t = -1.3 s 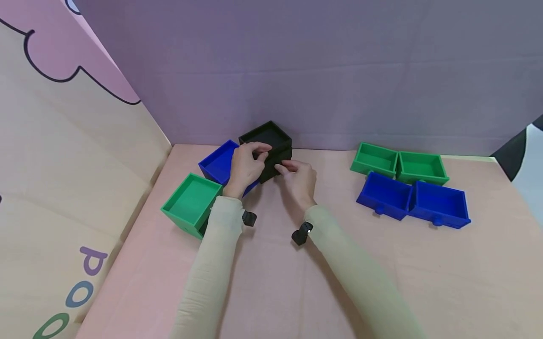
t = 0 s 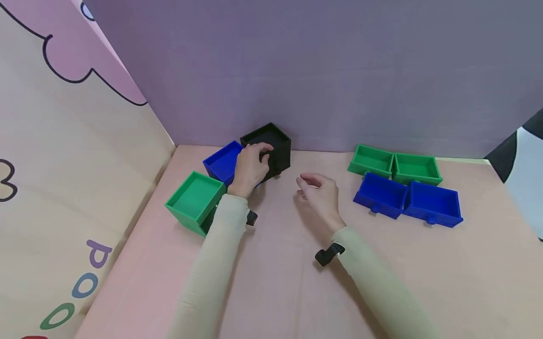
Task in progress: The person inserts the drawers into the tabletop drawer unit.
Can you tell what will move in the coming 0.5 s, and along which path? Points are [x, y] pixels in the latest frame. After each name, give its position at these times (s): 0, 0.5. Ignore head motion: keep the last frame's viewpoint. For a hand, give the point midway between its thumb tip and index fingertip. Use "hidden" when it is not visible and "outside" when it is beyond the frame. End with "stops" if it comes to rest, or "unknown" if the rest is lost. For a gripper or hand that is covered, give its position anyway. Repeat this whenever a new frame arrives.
left hand: [280, 153] [266, 157]
right hand: [308, 177] [345, 194]

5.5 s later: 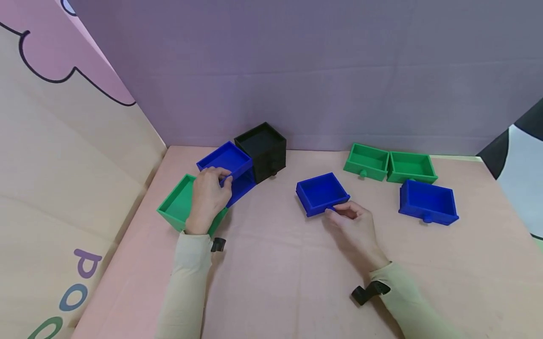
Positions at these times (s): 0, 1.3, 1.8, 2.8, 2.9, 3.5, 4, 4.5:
blue drawer: [322, 194] [276, 201] [262, 201] [250, 197] stops
right hand: [337, 209] [294, 214] [281, 214] [268, 211] stops

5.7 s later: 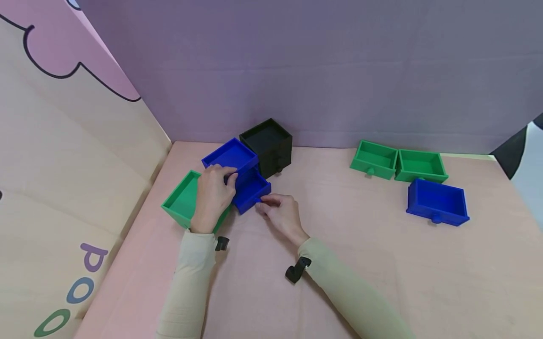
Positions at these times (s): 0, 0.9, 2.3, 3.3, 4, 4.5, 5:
right hand: [269, 201] [266, 197] [262, 192] [260, 189] [285, 195] [337, 193] [405, 201]

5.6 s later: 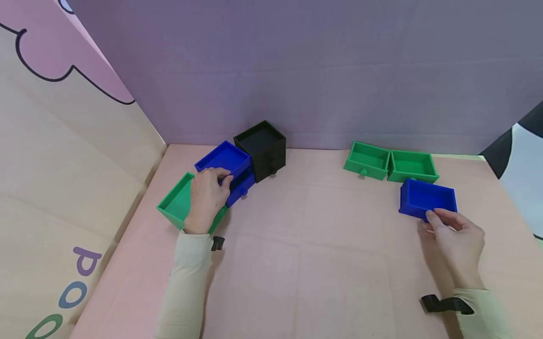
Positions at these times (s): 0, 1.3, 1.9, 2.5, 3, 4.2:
blue drawer: [428, 200] [429, 200] [419, 201] [399, 203] [381, 204] [332, 210]
right hand: [434, 210] [433, 218] [428, 215] [411, 217] [398, 215] [355, 219]

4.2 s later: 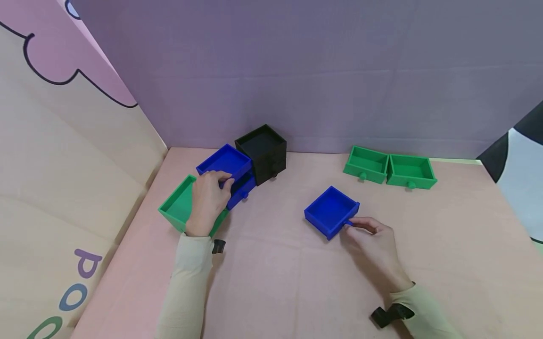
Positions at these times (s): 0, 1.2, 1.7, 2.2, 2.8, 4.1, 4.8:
blue drawer: [332, 212] [291, 204] [274, 198] [257, 192] [250, 192] [246, 188] [244, 187]
right hand: [354, 222] [315, 215] [296, 209] [279, 203] [270, 204] [266, 198] [265, 196]

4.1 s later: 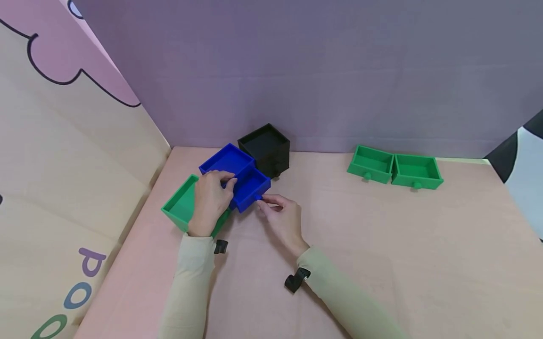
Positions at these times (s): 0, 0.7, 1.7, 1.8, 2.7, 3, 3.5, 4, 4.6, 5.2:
left hand: [247, 177] [247, 177] [247, 176] [247, 177] [248, 177] [247, 177] [247, 177] [247, 177] [245, 175] [227, 196]
right hand: [269, 198] [268, 196] [267, 194] [266, 194] [264, 191] [262, 190] [258, 186] [262, 185] [314, 179] [371, 174]

